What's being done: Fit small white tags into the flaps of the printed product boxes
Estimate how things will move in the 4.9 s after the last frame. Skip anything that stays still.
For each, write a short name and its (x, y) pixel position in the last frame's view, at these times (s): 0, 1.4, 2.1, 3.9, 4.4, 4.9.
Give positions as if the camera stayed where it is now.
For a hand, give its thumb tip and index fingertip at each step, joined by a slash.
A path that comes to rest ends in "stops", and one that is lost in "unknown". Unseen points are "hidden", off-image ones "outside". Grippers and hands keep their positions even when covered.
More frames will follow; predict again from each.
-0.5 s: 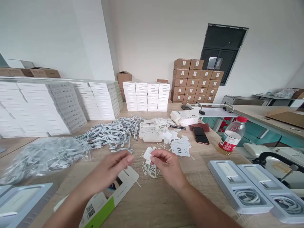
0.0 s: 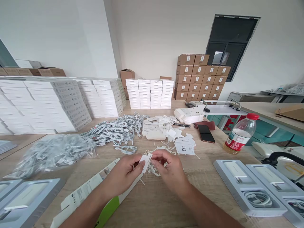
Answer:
printed white and green product box: (93, 192) (93, 192) (93, 192) hidden (146, 192) (142, 194)
small white hang tag: (145, 161) (144, 158) (146, 163) (140, 182) (164, 145) (150, 163)
left hand: (146, 160)/(144, 170) (143, 158)/(136, 168) (146, 163)/(139, 172) unknown
right hand: (152, 161)/(150, 157) (154, 161)/(150, 160) (155, 160)/(153, 162) (145, 182)/(143, 182) (167, 145)/(166, 147) (161, 164)/(151, 165)

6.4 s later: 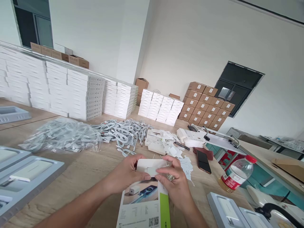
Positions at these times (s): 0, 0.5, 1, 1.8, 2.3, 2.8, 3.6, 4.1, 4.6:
printed white and green product box: (143, 199) (143, 200) (144, 201) (149, 199) (144, 182) (144, 182) (150, 176) (148, 182) (144, 187)
left hand: (152, 177)/(149, 170) (151, 175)/(149, 173) (150, 175)/(148, 174) (153, 169)/(153, 158) (137, 153)/(161, 163) (143, 162)/(158, 169) (151, 158)/(142, 143) (145, 154)/(143, 146) (147, 163)/(149, 157)
right hand: (158, 174)/(157, 171) (157, 176)/(159, 161) (156, 176)/(159, 167) (163, 168)/(163, 168) (170, 159)/(170, 154) (164, 163)/(164, 169) (165, 163)/(154, 163) (167, 164)/(163, 154) (165, 164)/(163, 162)

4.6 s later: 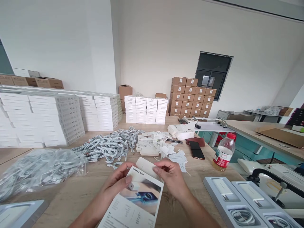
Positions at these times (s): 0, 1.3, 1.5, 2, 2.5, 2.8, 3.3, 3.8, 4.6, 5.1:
printed white and green product box: (135, 199) (137, 203) (131, 198) (136, 205) (130, 196) (133, 159) (135, 158) (139, 164) (137, 155) (141, 159)
small white hang tag: hidden (150, 172) (146, 166) (148, 174) (143, 158) hidden hidden hidden hidden (119, 161)
white paper leaflet with round symbol: (179, 162) (179, 162) (179, 162) (179, 162) (179, 162) (174, 161) (173, 163) (166, 160) (152, 155) hidden
plastic tray with charger and cable: (232, 203) (232, 203) (232, 203) (232, 203) (232, 203) (232, 203) (232, 203) (232, 203) (228, 201) (219, 204)
left hand: (134, 174)/(137, 167) (135, 175)/(138, 167) (131, 169)/(132, 163) (133, 182)/(137, 173) (130, 165)/(129, 160) (116, 159)/(117, 156) (119, 161)/(120, 157) (123, 163)/(124, 161) (124, 161)/(126, 157) (129, 169)/(132, 164)
right hand: (154, 168)/(153, 167) (151, 174)/(149, 178) (152, 170)/(144, 167) (149, 174)/(144, 177) (158, 164)/(155, 165) (175, 167)/(170, 167) (174, 157)/(172, 158) (175, 156)/(174, 156) (220, 185)/(211, 177) (222, 209)/(216, 181)

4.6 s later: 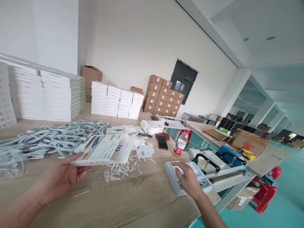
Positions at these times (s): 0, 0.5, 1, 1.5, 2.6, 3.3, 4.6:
printed white and green product box: (104, 150) (107, 154) (115, 160) (109, 154) (102, 185) (99, 190) (95, 197)
small white hang tag: hidden (78, 157) (86, 164) (78, 163) hidden hidden hidden
plastic tray with charger and cable: (178, 178) (172, 183) (161, 160) (129, 144) hidden hidden hidden
left hand: (86, 157)/(88, 153) (92, 165)/(96, 160) (100, 170)/(101, 164) (97, 165)/(97, 158) (99, 161)/(98, 153) (101, 164)/(103, 159) unknown
right hand: (174, 168)/(169, 163) (174, 185)/(172, 166) (164, 160)/(167, 149) (134, 145)/(138, 135) (125, 156)/(124, 164) (124, 161)/(122, 163) (123, 161)/(122, 169)

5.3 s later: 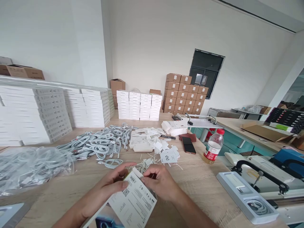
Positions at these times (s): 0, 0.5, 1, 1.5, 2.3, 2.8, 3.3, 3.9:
printed white and green product box: (126, 204) (124, 205) (123, 196) (120, 198) (122, 195) (118, 199) (120, 200) (120, 197)
left hand: (129, 180)/(136, 163) (127, 179)/(134, 165) (125, 168)/(128, 160) (122, 167)/(127, 159) (121, 165)/(123, 157) (120, 168)/(125, 159) (121, 170)/(125, 161) (119, 167)/(123, 157)
right hand: (141, 179)/(141, 181) (140, 179)/(140, 182) (147, 168)/(144, 173) (150, 171)/(144, 168) (153, 166)/(146, 163) (149, 174)/(145, 170) (147, 172)/(147, 171) (148, 173)/(144, 170)

